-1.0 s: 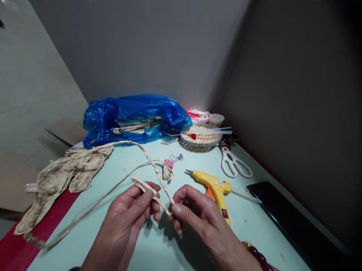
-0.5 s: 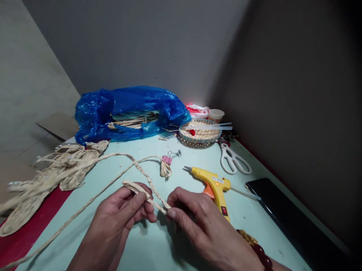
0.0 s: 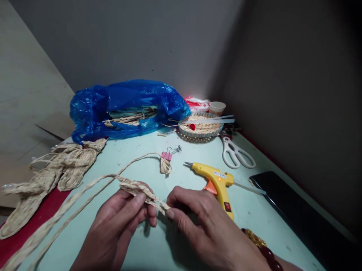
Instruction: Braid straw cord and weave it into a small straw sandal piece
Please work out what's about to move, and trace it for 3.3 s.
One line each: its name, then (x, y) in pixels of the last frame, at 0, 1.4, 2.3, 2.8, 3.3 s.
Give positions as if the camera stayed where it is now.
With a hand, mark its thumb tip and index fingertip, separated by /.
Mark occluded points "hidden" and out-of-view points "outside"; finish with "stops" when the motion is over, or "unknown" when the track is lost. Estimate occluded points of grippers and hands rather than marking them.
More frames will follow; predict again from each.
braided straw cord: (148, 197) (158, 195) (151, 195) (142, 188) (133, 182)
left hand: (154, 189)/(150, 192) (159, 194)/(159, 193) (152, 193)/(151, 194) unknown
right hand: (169, 208)/(173, 221) (182, 177)/(184, 182) (168, 195)/(167, 182) (235, 181)/(228, 180) (215, 193)/(227, 201)

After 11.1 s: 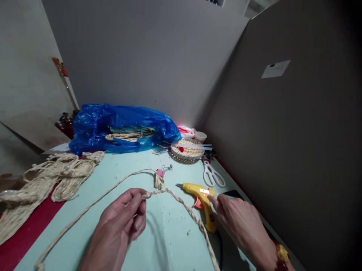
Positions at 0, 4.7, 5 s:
braided straw cord: (147, 196) (164, 214) (165, 218)
left hand: (145, 190)/(146, 197) (157, 215)/(164, 213) (159, 218)/(167, 215)
right hand: (207, 198)/(220, 215) (175, 219)/(174, 200) (175, 226)/(171, 209)

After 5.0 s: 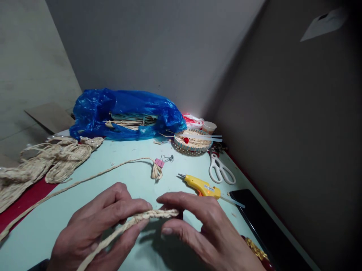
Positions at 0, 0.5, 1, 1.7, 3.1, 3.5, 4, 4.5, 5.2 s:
braided straw cord: (150, 215) (148, 216) (153, 224) (153, 233) (158, 207) (148, 193) (150, 206) (144, 199) (149, 206)
left hand: (142, 214)/(153, 211) (143, 216)/(155, 209) (152, 230)/(161, 217) (150, 227)/(160, 238) (170, 213)/(172, 208) (153, 192)/(151, 195) (154, 200)/(160, 210) (153, 198)/(151, 197) (155, 203)/(156, 207)
right hand: (162, 226)/(160, 204) (164, 240)/(167, 190) (163, 226)/(156, 219) (162, 233)/(157, 234) (167, 214)/(151, 223) (165, 218)/(158, 199) (173, 198)/(170, 196) (157, 237)/(159, 261) (162, 244)/(162, 265)

